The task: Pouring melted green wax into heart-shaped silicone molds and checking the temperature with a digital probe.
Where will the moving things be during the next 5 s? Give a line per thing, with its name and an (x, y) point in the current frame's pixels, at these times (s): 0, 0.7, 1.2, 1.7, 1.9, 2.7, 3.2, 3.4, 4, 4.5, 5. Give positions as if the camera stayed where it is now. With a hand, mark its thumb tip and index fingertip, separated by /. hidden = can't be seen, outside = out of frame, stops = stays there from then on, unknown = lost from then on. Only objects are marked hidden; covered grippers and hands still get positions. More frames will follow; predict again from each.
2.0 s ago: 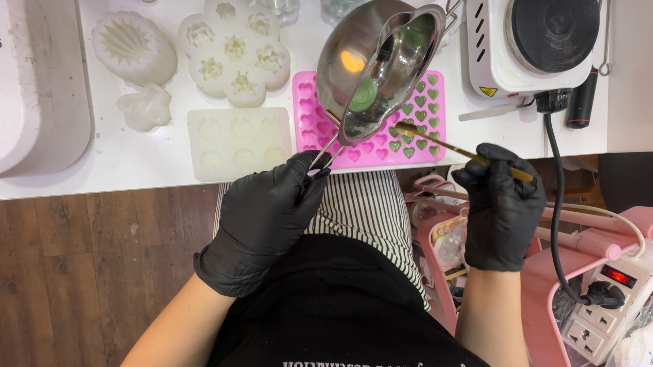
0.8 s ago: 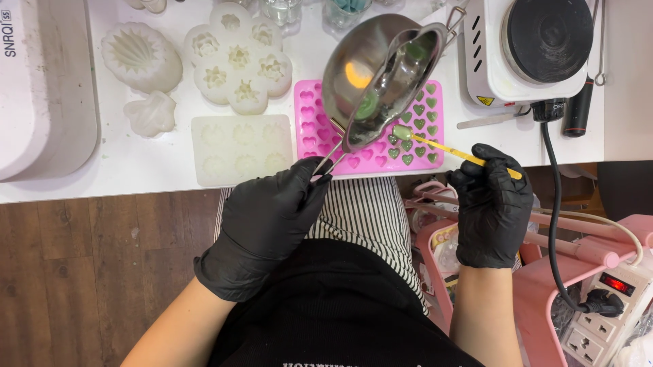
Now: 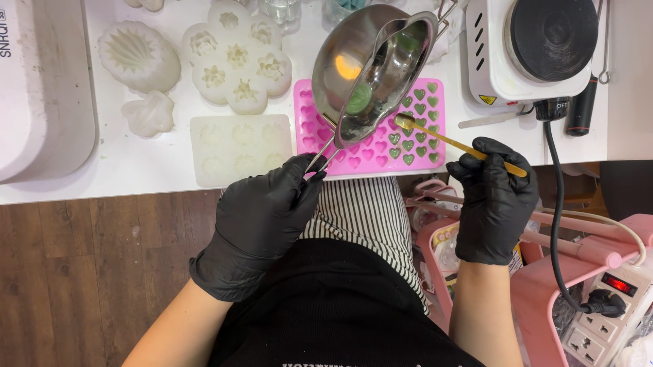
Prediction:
stainless steel melting pot: (372, 71) (386, 77) (393, 78) (371, 55) (370, 56) (392, 73) (396, 75) (387, 69) (373, 56) (381, 65) (394, 75)
long gold spoon: (459, 146) (448, 122) (435, 133) (460, 146) (463, 149) (450, 124) (438, 135) (443, 140) (462, 152) (453, 124) (434, 130)
left hand: (317, 185)/(314, 160) (324, 189)/(319, 167) (333, 187)/(329, 165) (316, 171)/(312, 147) (316, 170)/(310, 146) (330, 183)/(326, 164) (334, 185)/(332, 164) (328, 181)/(322, 160) (316, 172)/(314, 147) (320, 175)/(317, 154) (332, 184)/(326, 161)
right hand: (495, 157)/(488, 146) (477, 136)/(473, 121) (471, 139)/(455, 129) (501, 157)/(490, 145) (500, 160)/(492, 147) (478, 140)/(477, 125) (472, 142)/(459, 132) (485, 151)/(472, 140) (496, 163)/(492, 151) (492, 141)/(482, 127) (463, 136)/(450, 125)

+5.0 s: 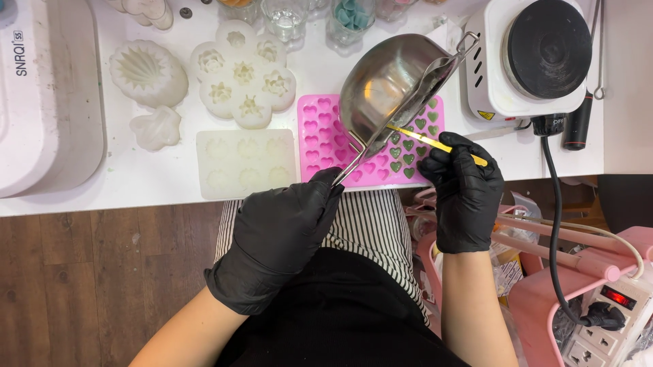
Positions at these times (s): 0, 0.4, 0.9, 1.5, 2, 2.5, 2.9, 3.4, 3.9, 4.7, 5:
stainless steel melting pot: (398, 92) (384, 80) (365, 70) (384, 82) (397, 87) (379, 73) (356, 59) (362, 64) (387, 77) (379, 75) (360, 61)
long gold spoon: (436, 143) (447, 149) (458, 160) (450, 136) (442, 140) (445, 139) (457, 145) (456, 146) (454, 123) (433, 136) (459, 146)
left hand: (337, 195)/(332, 173) (328, 188)/(323, 166) (313, 181)/(307, 154) (324, 190)/(322, 166) (337, 197)/(334, 171) (327, 180)/(322, 159) (310, 172)/(302, 147) (312, 178)/(307, 150) (329, 185)/(323, 164) (326, 182)/(317, 164) (310, 177)/(302, 151)
right hand: (463, 149)/(451, 138) (490, 160)/(476, 148) (491, 172)/(487, 160) (489, 151)/(478, 138) (469, 146)/(458, 134) (490, 151)/(474, 138) (496, 154)/(485, 144) (488, 156)/(485, 145) (479, 134)/(475, 120) (476, 145)/(458, 132) (495, 156)/(487, 143)

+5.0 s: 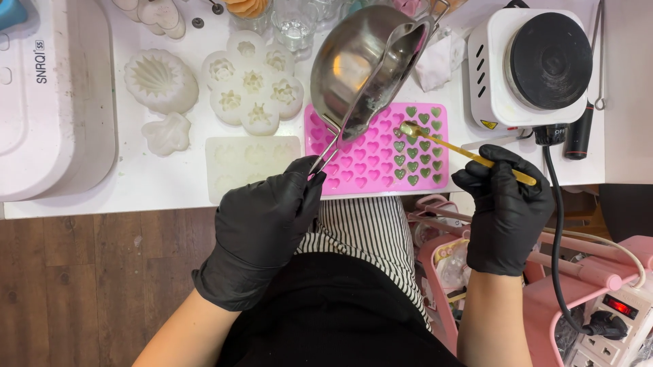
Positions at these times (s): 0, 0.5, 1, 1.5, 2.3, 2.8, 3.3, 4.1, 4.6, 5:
stainless steel melting pot: (369, 71) (375, 77) (376, 80) (393, 83) (392, 82) (384, 86) (358, 58) (597, 64) (624, 70) (610, 72)
long gold spoon: (466, 154) (460, 167) (463, 148) (450, 139) (447, 151) (449, 152) (467, 159) outside (643, 114) (616, 112)
left hand: (319, 186)/(310, 159) (321, 189)/(317, 161) (324, 190)/(315, 167) (332, 196)/(329, 169) (332, 194)/(327, 170) (328, 192)/(323, 169) (316, 177)/(313, 152) (512, 138)/(508, 139) (561, 129)/(553, 130) outside
right hand: (503, 165)/(494, 151) (479, 181)/(486, 173) (501, 162)/(493, 150) (469, 148)/(468, 133) (482, 161)/(474, 149) (492, 168)/(475, 154) (490, 173)/(490, 160) outside outside outside

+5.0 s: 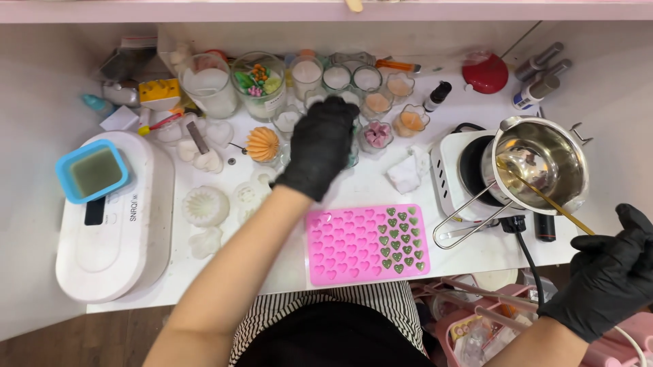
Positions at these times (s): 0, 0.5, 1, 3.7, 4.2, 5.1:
long gold spoon: (546, 199) (546, 199) (546, 199) (546, 199) (546, 199) (519, 202)
green wax flower piece: (349, 122) (348, 121) (533, 141) (485, 188) stops
green wax flower piece: hidden hidden hidden (317, 124) (324, 131) (429, 130)
left hand: (349, 128)/(358, 114) (344, 123)/(344, 109) (527, 139)/(533, 131) (521, 119)/(540, 102) (335, 123)/(335, 108) (434, 144)/(414, 125)
right hand: (635, 228)/(620, 210) (630, 239)/(617, 224) outside/(644, 251) unknown

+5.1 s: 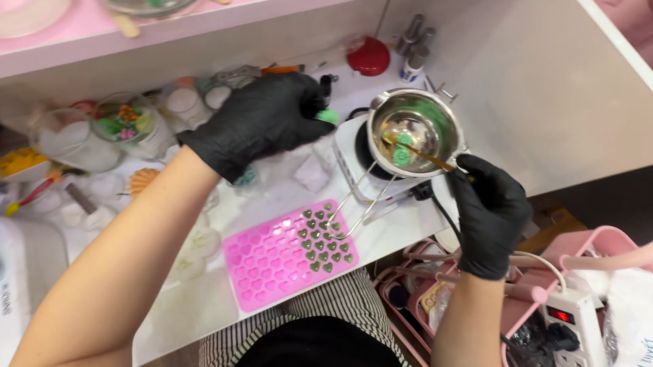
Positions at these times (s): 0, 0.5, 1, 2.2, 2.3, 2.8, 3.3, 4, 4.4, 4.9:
long gold spoon: (428, 158) (494, 147) (499, 151) (462, 157) (464, 154) (469, 154) (485, 154) (486, 156) (457, 150) (437, 157)
green wax flower piece: (326, 118) (421, 147) (411, 147) hidden hidden hidden hidden hidden hidden hidden
left hand: (329, 130)/(310, 118) (403, 144)/(405, 130) (372, 132)/(362, 123) (265, 212)/(267, 198) (266, 215)/(268, 200) (262, 224)/(266, 208) (308, 226)/(308, 210) (240, 213)/(237, 201) (226, 155)/(229, 149) (248, 152)/(255, 147)
right hand: (455, 175)/(471, 158) (519, 155)/(526, 139) (524, 161)/(528, 148) (495, 168)/(485, 151) (497, 169)/(484, 152) (511, 171)/(490, 154) (527, 160)/(521, 154) (523, 160)/(517, 156) (506, 157)/(498, 152) (459, 157)/(457, 148)

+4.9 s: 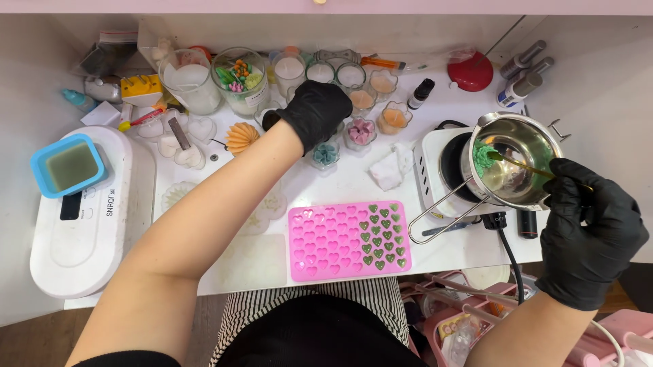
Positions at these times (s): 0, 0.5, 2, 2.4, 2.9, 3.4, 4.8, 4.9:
long gold spoon: (539, 171) (561, 175) (542, 171) (540, 161) (546, 179) (554, 175) (532, 156) (531, 154)
left hand: (327, 117)/(333, 114) (327, 114)/(334, 111) (351, 126)/(339, 124) (271, 162)/(269, 152) (121, 189)/(116, 187) (111, 203)/(99, 208) (144, 197)/(132, 206) (149, 197)/(138, 204)
right hand: (565, 178)/(565, 168) (587, 184)/(584, 175) (567, 178)/(563, 167) (568, 172)/(565, 161) (588, 183)/(579, 186) (606, 175)/(576, 177) (555, 146)/(543, 154) (553, 149)/(541, 155)

